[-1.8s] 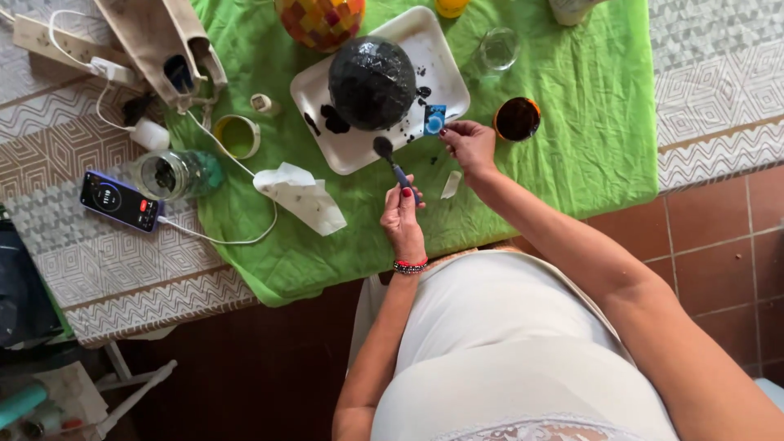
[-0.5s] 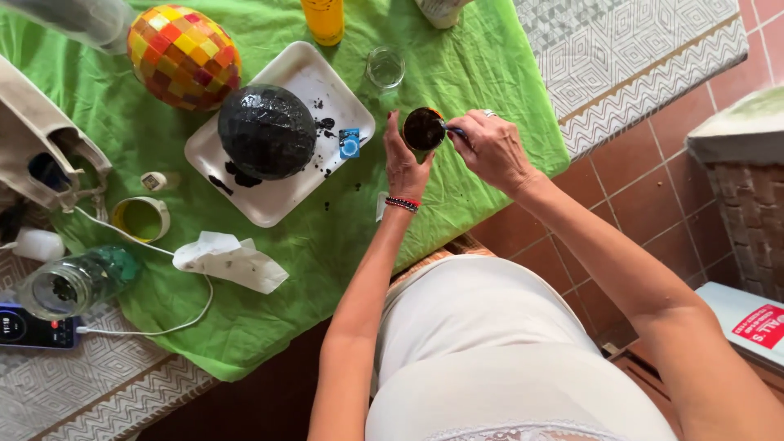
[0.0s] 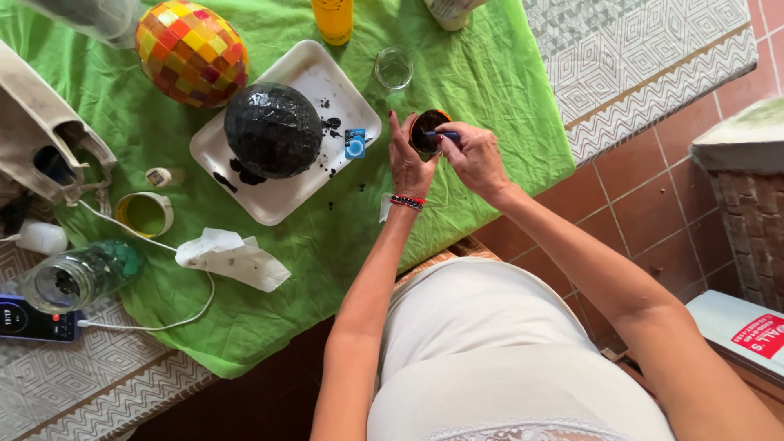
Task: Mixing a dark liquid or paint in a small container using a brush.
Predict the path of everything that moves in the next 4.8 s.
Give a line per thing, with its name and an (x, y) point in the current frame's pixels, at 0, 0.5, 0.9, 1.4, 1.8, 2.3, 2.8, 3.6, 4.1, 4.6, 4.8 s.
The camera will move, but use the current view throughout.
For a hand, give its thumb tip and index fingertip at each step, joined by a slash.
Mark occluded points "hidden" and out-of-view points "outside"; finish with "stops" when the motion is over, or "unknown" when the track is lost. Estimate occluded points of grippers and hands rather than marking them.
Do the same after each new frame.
blue-handled spoon: (441, 135) (447, 147) (455, 126) (450, 132) (451, 151) (461, 143) (464, 130) stops
yellow and white powder bag: (451, 12) (451, 12) (451, 12) (451, 12) (451, 12) (451, 12) (451, 12) outside outside (581, 66) (558, 135)
left hand: (441, 149)/(393, 113) (441, 152)/(391, 111) (441, 152)/(392, 111) (441, 152)/(395, 112) (441, 156)/(398, 113) (440, 157)/(399, 113) (440, 157)/(400, 112) (422, 168)/(414, 126) (448, 113)/(424, 82) (522, 115)/(514, 53) (524, 173)/(510, 120)
right hand: (443, 137)/(437, 132) (450, 150)/(445, 140) (454, 131)/(448, 124) (446, 135)/(440, 127) (451, 151)/(445, 146) (463, 146)/(457, 141) (465, 133)/(458, 129) outside outside (676, 48)/outside (608, 97)/(605, 98)

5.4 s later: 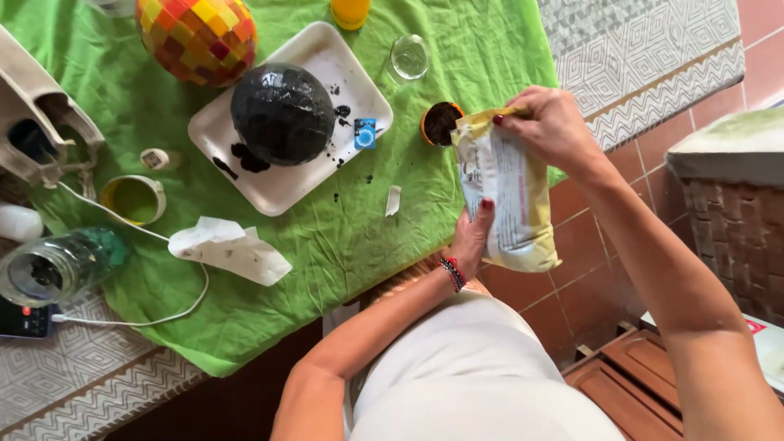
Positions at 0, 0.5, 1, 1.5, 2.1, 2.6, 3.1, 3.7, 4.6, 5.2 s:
yellow and white powder bag: (505, 190) (498, 178) (494, 172) (492, 170) (491, 166) (489, 167) (489, 168) (498, 174) (566, 11) (492, 6)
left hand: (495, 196)/(494, 199) (488, 185)/(491, 198) (488, 187)/(483, 199) (488, 183)/(480, 200) (486, 178)/(472, 203) (486, 178)/(475, 202) (487, 175)/(468, 209) (499, 188)/(472, 186) (411, 191)/(398, 170) (433, 170)/(389, 132)
right hand: (499, 126)/(497, 122) (487, 113)/(484, 108) (481, 103)/(482, 100) (478, 100)/(479, 96) (475, 98)/(478, 93) (478, 99)/(475, 93) (481, 100)/(478, 96) (518, 121)/(515, 117) outside outside

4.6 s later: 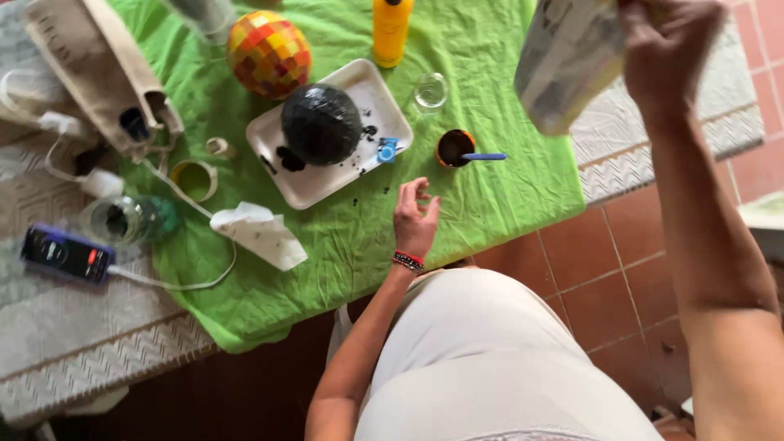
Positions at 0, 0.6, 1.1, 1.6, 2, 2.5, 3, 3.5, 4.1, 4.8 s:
blue-handled spoon: (479, 157) (479, 157) (479, 157) (486, 160) (480, 177) (487, 157) (479, 155) (481, 172) (493, 168) (483, 173)
small orange cup of dark mixture: (456, 148) (456, 148) (460, 163) (463, 169) stops
yellow and white powder bag: (573, 55) (518, 52) (526, 74) stops
left hand: (436, 201)/(427, 180) (460, 191)/(425, 150) (473, 187)/(440, 143) (469, 192)/(437, 144) stops
right hand: (628, 1)/outside (550, 40)/(547, 28) (526, 145)/(537, 130) (482, 169)/(477, 159) (483, 189)/(482, 183) (488, 164)/(483, 160) (475, 161)/(469, 155) (485, 173)/(481, 175) (497, 174)/(493, 169) (483, 189)/(479, 188)

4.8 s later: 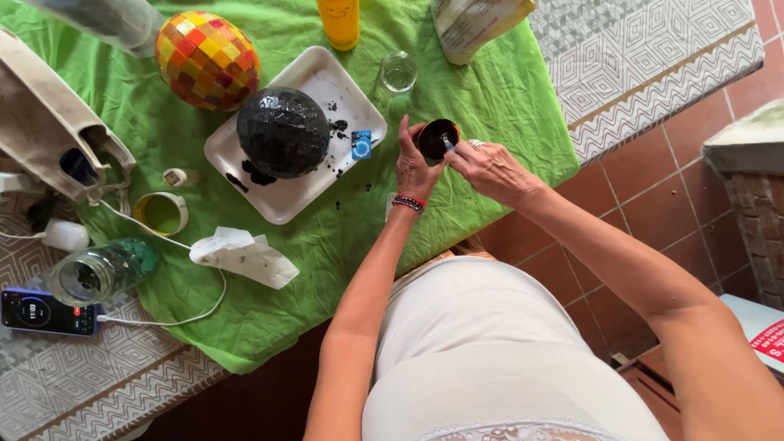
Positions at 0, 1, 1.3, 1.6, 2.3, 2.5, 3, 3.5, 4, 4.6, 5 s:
blue-handled spoon: (451, 147) (457, 153) (468, 162) (475, 165) (476, 145) (483, 143) (462, 129) (452, 141) (456, 153) (463, 141) (444, 135)
right hand: (459, 157)/(454, 157) (470, 171)/(459, 159) (488, 181)/(473, 173) (496, 185)/(480, 176) (498, 143)/(491, 141) (504, 140)/(498, 140) (470, 136)/(461, 128) (455, 146)/(445, 141) (464, 157)/(459, 153) (466, 143)/(462, 140) (444, 138)/(431, 131)

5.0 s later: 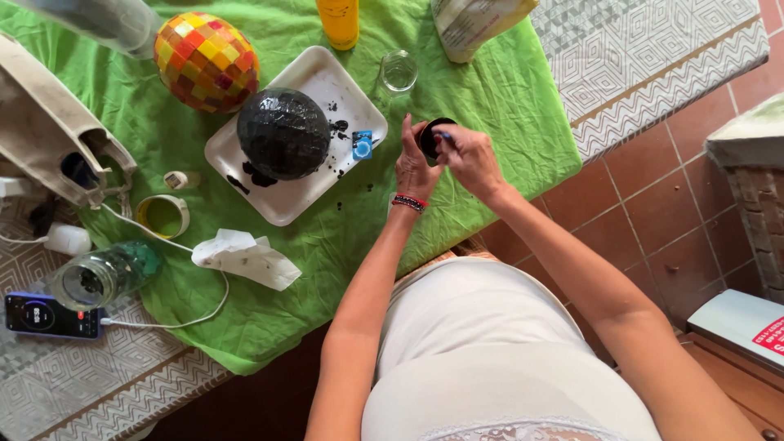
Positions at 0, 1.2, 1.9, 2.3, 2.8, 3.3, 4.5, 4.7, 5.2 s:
blue-handled spoon: (442, 136) (446, 147) (406, 171) (372, 222) (333, 226) (305, 215) (253, 207) (278, 225) (263, 210)
small orange cup of dark mixture: (439, 138) (440, 139) (404, 164) (351, 204) (308, 235) (290, 226) (240, 240) (230, 246) (224, 248)
left hand: (444, 160)/(407, 115) (445, 160)/(407, 116) (423, 178)/(363, 154) (381, 210)/(299, 212) (344, 235)/(257, 256) (330, 229)/(233, 242) (279, 241)/(186, 250) (272, 246)/(174, 258) (266, 246)/(167, 259)
right hand: (442, 140)/(428, 133) (445, 148)/(439, 142) (409, 173)/(394, 169) (375, 224)/(368, 222) (337, 222)/(330, 225) (312, 210)/(294, 213) (254, 202)/(252, 201) (284, 219)/(277, 216) (257, 204)/(260, 199)

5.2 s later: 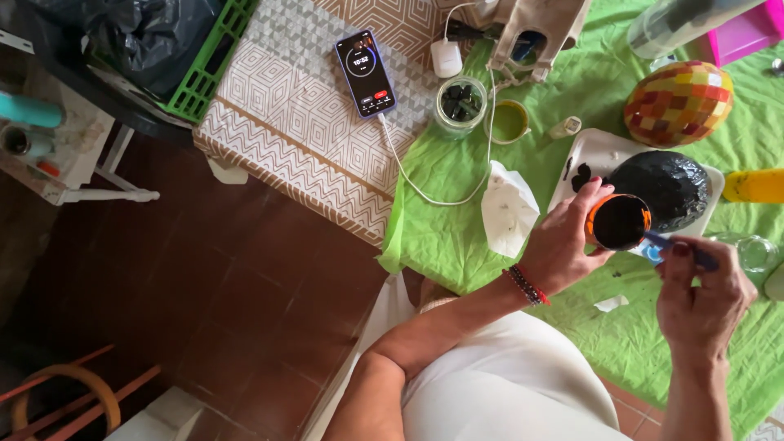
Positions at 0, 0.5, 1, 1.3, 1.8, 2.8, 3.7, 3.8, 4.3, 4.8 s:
blue-handled spoon: (669, 246) (667, 231) (648, 230) (665, 246) (667, 232) (631, 247) (636, 251) (643, 255) (639, 270) (664, 273)
small orange cup of dark mixture: (617, 222) (623, 223) (624, 220) (622, 216) (622, 218) (619, 223) (613, 220) (613, 220) (633, 220) (627, 222)
left hand: (610, 250)/(597, 180) (614, 251)/(605, 181) (611, 247)/(604, 177) (613, 245)/(600, 174) (611, 246)/(601, 176) (616, 254)/(611, 189) (611, 254)/(578, 176) (613, 255)/(576, 174) (630, 257)/(590, 165) (623, 258)/(588, 169)
right hand: (682, 242)/(685, 243) (676, 234)/(678, 227) (654, 233)/(658, 221) (683, 240)/(686, 241) (673, 239)/(675, 229) (638, 255)/(629, 243) (678, 276)/(664, 264) (682, 282)/(670, 270) (631, 314)/(639, 296) (684, 308)/(671, 286)

